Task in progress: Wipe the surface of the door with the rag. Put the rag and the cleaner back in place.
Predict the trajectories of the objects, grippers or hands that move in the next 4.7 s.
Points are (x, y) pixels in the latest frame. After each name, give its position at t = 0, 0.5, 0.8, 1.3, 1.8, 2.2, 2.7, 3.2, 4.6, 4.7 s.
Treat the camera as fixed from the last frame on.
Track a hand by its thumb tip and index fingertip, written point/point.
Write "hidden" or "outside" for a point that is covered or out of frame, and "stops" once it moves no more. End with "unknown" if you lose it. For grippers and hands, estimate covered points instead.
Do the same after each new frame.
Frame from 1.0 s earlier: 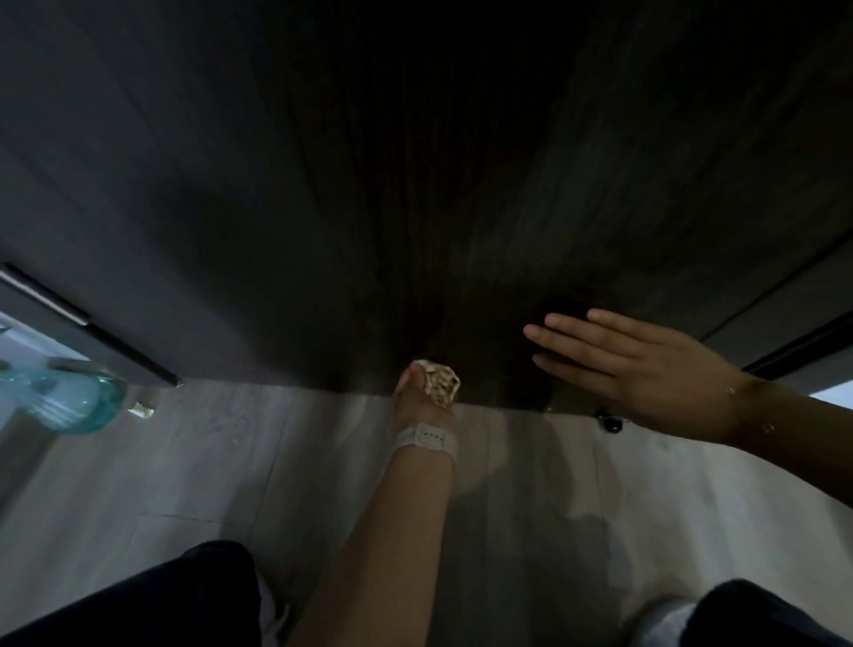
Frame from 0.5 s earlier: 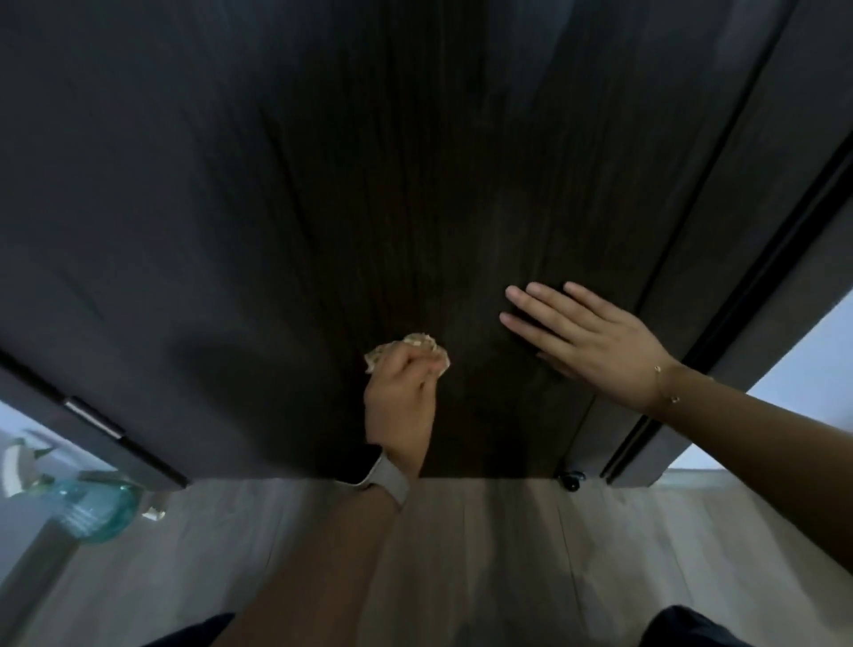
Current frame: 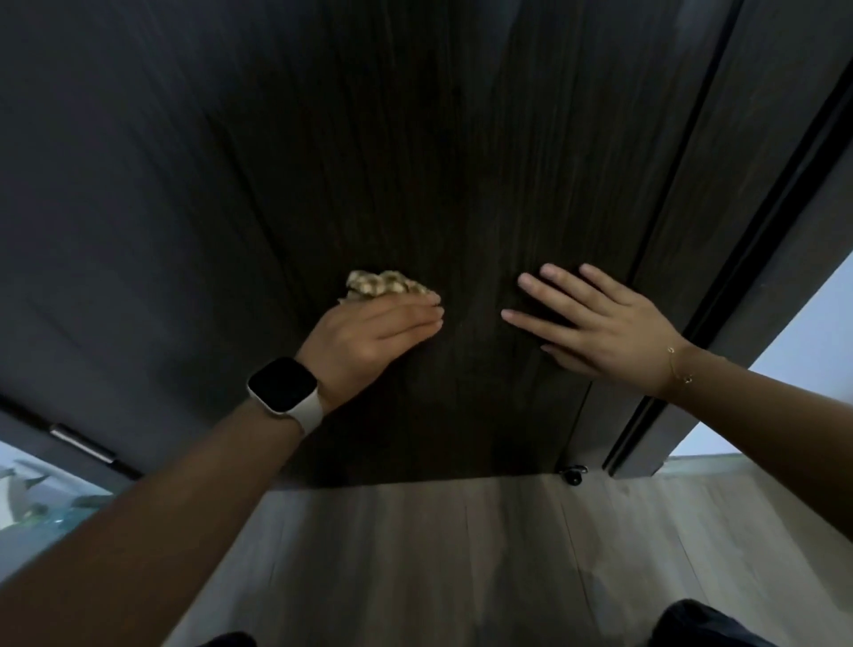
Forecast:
beige checkered rag: (382, 288) (433, 330) (427, 277) (490, 238) (515, 361) (565, 368) (675, 285) (711, 218) outside outside
left hand: (409, 326)/(434, 314) (440, 366)/(471, 360) (434, 285)/(447, 269) (491, 247)/(503, 230) (517, 377)/(522, 376) (573, 379)/(570, 386) (672, 301)/(682, 302) (710, 222)/(727, 214) (13, 603)/outside outside
right hand: (544, 328)/(511, 295) (548, 330)/(518, 295) (551, 329)/(519, 294) (597, 300)/(610, 232) (622, 311)/(628, 244) (650, 322)/(651, 262) (707, 320)/(752, 242) (721, 324)/(789, 240) (305, 513)/(265, 454) (176, 553)/(141, 493)

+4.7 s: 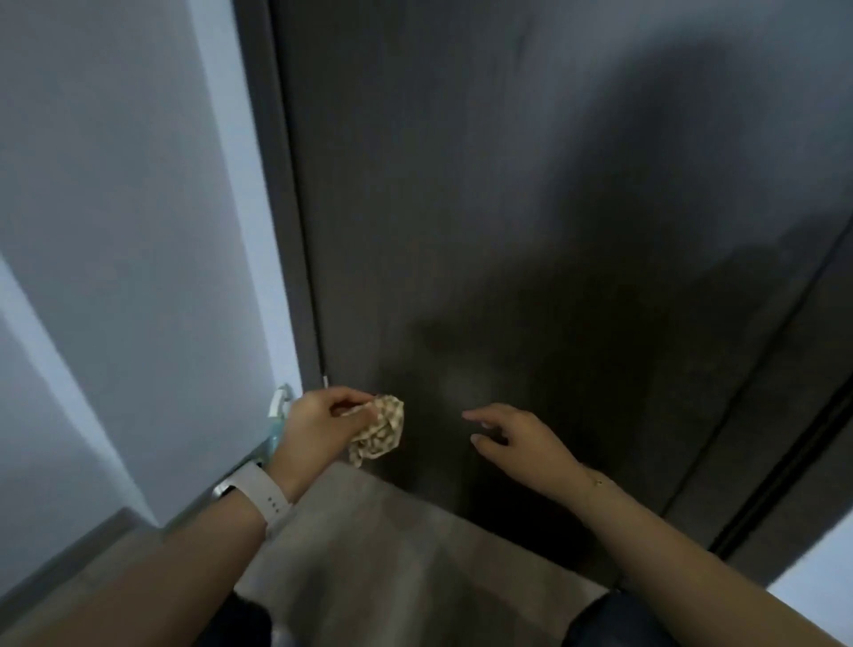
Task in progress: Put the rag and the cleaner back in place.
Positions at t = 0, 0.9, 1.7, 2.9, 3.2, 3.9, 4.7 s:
beige checkered rag: (377, 428) (221, 477) (100, 326) hidden hidden hidden hidden
teal spray bottle with white nozzle: (277, 424) (289, 438) (259, 361) hidden hidden hidden hidden
left hand: (377, 412)/(378, 404) (209, 475)/(213, 472) (83, 335)/(84, 334) unknown
right hand: (470, 437)/(458, 412) (271, 426)/(283, 418) (203, 297)/(222, 326) unknown

